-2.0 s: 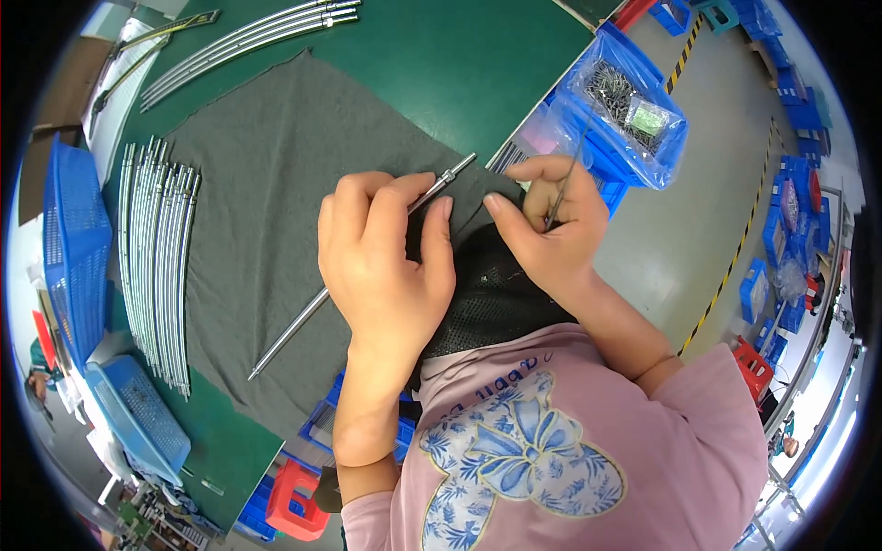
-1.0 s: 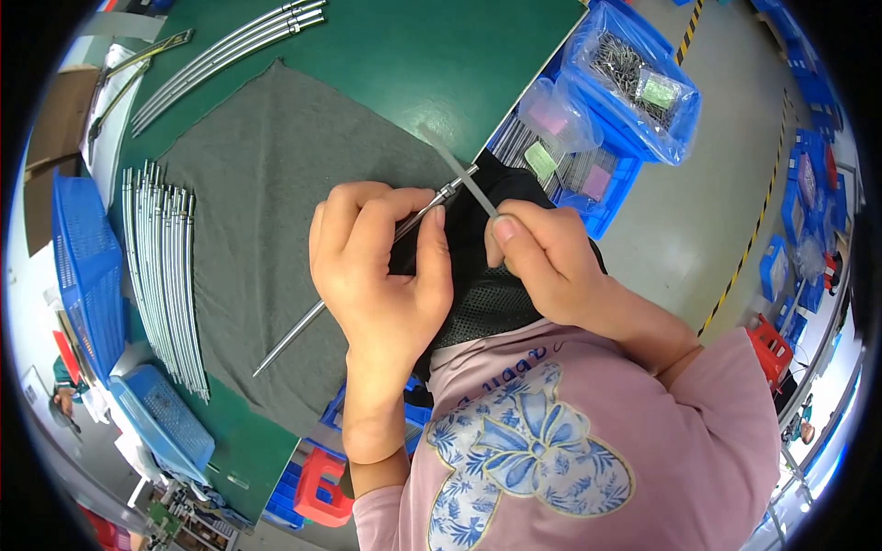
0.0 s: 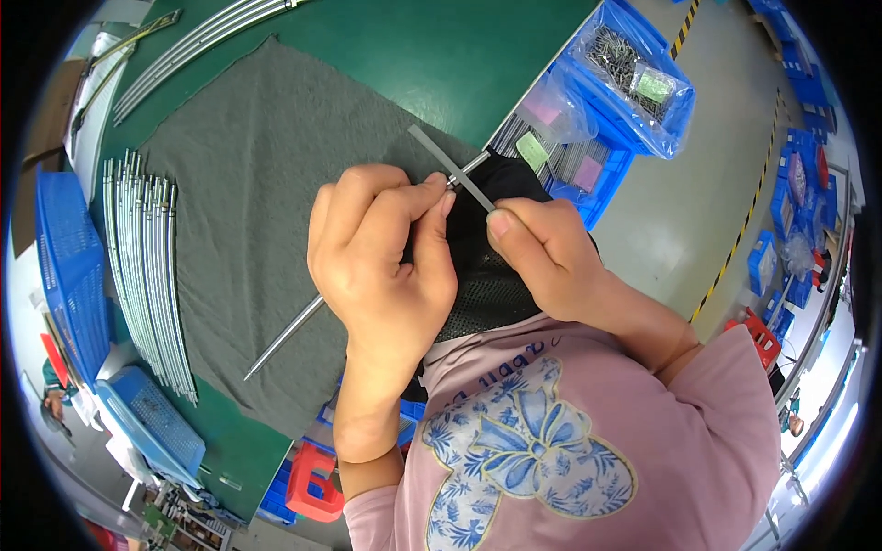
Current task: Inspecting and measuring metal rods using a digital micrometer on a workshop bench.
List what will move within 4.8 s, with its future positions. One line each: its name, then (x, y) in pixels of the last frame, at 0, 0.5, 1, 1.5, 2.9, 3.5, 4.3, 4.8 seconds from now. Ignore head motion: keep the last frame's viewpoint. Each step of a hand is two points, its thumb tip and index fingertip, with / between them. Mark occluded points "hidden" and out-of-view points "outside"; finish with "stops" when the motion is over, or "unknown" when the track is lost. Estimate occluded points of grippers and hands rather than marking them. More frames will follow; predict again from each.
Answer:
thin flat metal file: (473, 189) (470, 184) (475, 196) (475, 198) (449, 167) (475, 197) (590, 150) (588, 133)
right hand: (486, 219)/(498, 243) (479, 214)/(484, 242) (486, 225)/(487, 251) (482, 224)/(481, 247) (476, 220)/(486, 244) (478, 226)/(490, 251) (483, 194)/(491, 183) (492, 165)/(517, 158)

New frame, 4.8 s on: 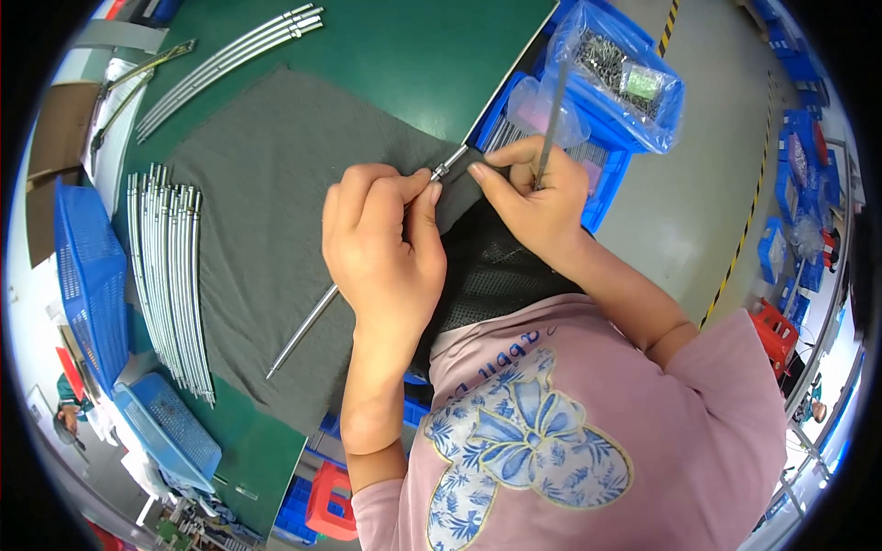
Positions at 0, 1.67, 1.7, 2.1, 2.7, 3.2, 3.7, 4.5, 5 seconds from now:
steel rod with collar: (361, 256) (185, 328) (184, 332) (197, 378) (191, 364) (191, 377) (197, 369) (194, 372) (193, 358)
thin flat metal file: (553, 121) (260, 113) stops
digital micrometer: hidden outside outside outside (290, 63) (262, 119) (257, 133) (252, 147) (236, 154)
dark grey cloth: (303, 234) (228, 254) stops
left hand: (427, 186)/(421, 188) (200, 268)/(222, 245) (199, 270)/(221, 245) (243, 295)/(233, 281) (277, 296)/(262, 287) (286, 317)/(270, 299) (304, 313)/(288, 296) (304, 322)/(285, 301) (291, 330)/(279, 302)
right hand: (480, 164)/(501, 156) outside outside outside outside/(223, 113) outside/(198, 172) outside/(194, 187) outside/(197, 201) (193, 6)/(204, 221)

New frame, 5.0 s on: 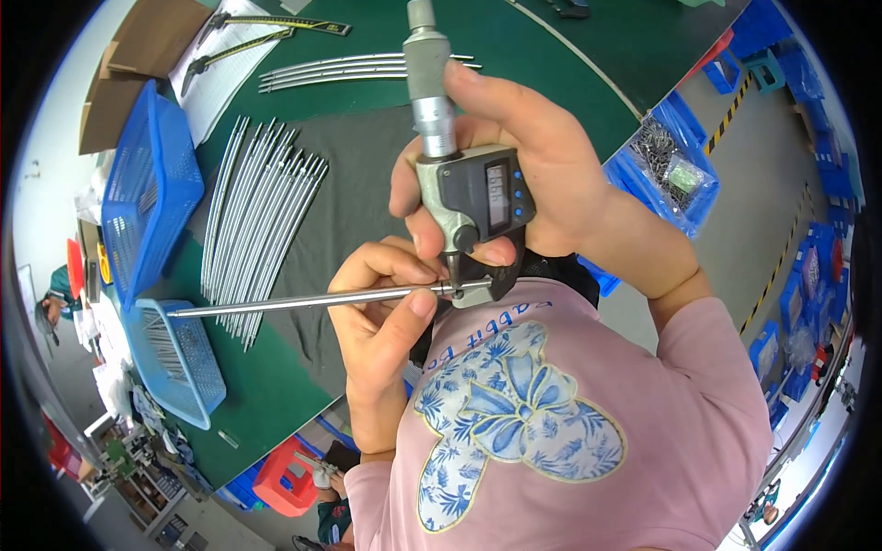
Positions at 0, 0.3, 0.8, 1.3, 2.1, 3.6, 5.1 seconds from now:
steel rod with collar: (325, 299) (322, 306) (323, 300) (327, 308) (335, 296) (330, 329) (338, 331)
digital micrometer: (462, 182) (463, 184) (461, 177) (467, 182) (473, 186) (474, 193) (479, 198)
left hand: (428, 300)/(419, 279) (430, 303)/(421, 281) (431, 301)/(420, 279) (429, 309)/(420, 285) (412, 296)/(410, 282) (443, 323)/(428, 304) (438, 329)/(427, 307)
right hand: (459, 55)/(402, 206) (468, 56)/(401, 197) (458, 56)/(404, 199) (466, 72)/(402, 194) (463, 64)/(410, 209) (467, 71)/(413, 207) (478, 75)/(409, 214)

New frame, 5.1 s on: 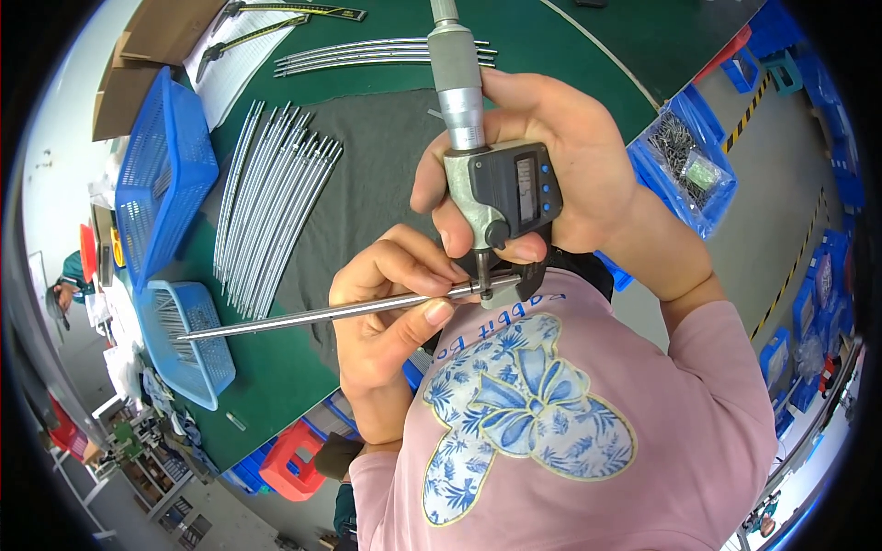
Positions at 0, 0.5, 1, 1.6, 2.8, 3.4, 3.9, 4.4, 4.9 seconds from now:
steel rod with collar: (347, 310) (349, 308) (348, 310) (352, 305) (149, 194) (180, 184) hidden hidden hidden
steel rod with collar: hidden hidden hidden hidden (391, 63) (391, 63) (382, 70) (389, 85) (387, 115)
digital micrometer: (492, 179) (488, 179) (490, 179) (487, 177) (561, 114) (623, 117) (614, 125) (534, 128) (523, 152)
left hand: (448, 311)/(437, 289) (447, 311)/(434, 290) (448, 314)/(435, 293) (448, 313)/(435, 288) (179, 146)/(192, 144) (161, 149)/(159, 152) (413, 76)/(413, 72) (404, 97)/(403, 83) (426, 121)/(449, 116)
right hand: (491, 58)/(421, 194) (481, 63)/(422, 207) (487, 61)/(423, 199) (486, 61)/(422, 199) (580, 45)/(518, 94) (654, 73)/(588, 87) (642, 88)/(580, 99) (545, 90)/(486, 86) (549, 100)/(471, 134)

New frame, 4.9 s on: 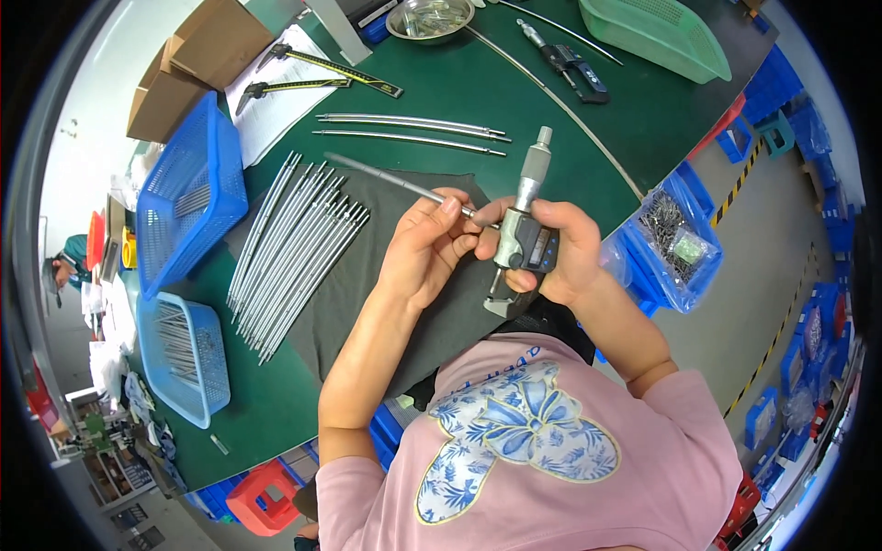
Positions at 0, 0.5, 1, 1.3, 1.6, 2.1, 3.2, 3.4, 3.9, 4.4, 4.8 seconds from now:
steel rod with collar: (413, 189) (375, 263) (367, 273) (368, 272) (369, 272) (371, 275) (374, 300) (403, 318) (430, 317) (434, 334) (443, 336)
digital micrometer: (524, 234) (551, 213) (540, 223) (540, 222) (534, 224) (528, 223) (565, 187) (572, 136) stops
left hand: (447, 200)/(466, 198) (467, 283)/(469, 270) (467, 294)/(467, 280) (466, 295)/(465, 282) (460, 294)/(459, 281) (455, 295)/(455, 281) (447, 309)/(450, 297) (455, 320)/(460, 307) (488, 305)/(490, 289) (507, 340)/(519, 325) (499, 319)/(500, 302)
right hand: (548, 193)/(483, 216) (582, 136)/(508, 189) (570, 135)/(485, 201) (574, 132)/(483, 201) (565, 131)/(478, 212) (562, 136)/(471, 213) (566, 133)/(533, 166) (555, 116)/(555, 126) (561, 119)/(562, 118) (527, 293)/(531, 298) (537, 246)/(542, 245)

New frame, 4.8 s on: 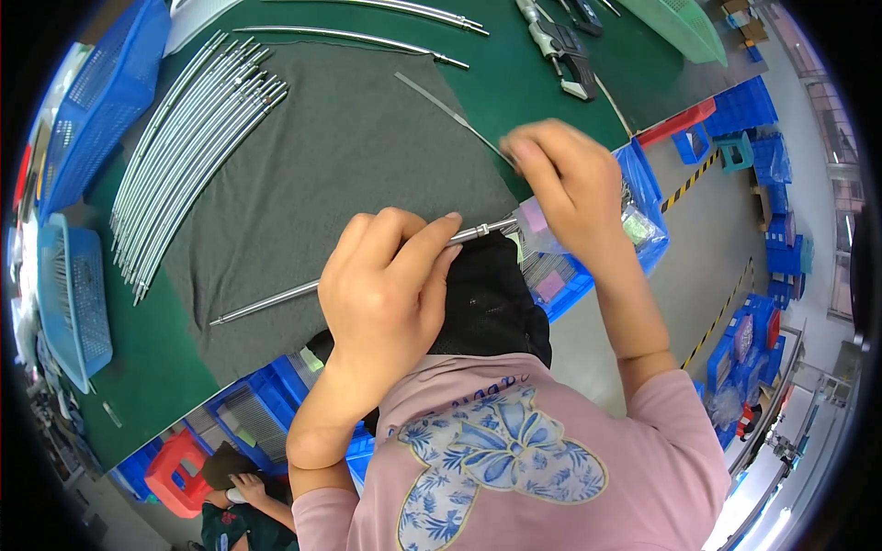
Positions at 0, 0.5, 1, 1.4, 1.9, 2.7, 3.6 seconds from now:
steel rod with collar: (364, 271) (336, 298) (203, 355) (208, 367) (206, 373) (378, 260) (383, 260)
thin flat metal file: (460, 120) (468, 118) (337, 267) (412, 237) (516, 200) (511, 218) (471, 214)
left hand: (445, 252)/(452, 225) (403, 297)/(412, 269) (219, 324)/(213, 301) (226, 326)/(223, 309) (229, 334)/(228, 317) (431, 237)/(443, 210) (444, 230)/(448, 220)
right hand: (509, 161)/(513, 164) (520, 142)/(533, 141) (379, 294)/(376, 269) (562, 242)/(569, 222) (509, 231)/(518, 218) (525, 253)/(517, 247) (500, 272)/(484, 234)

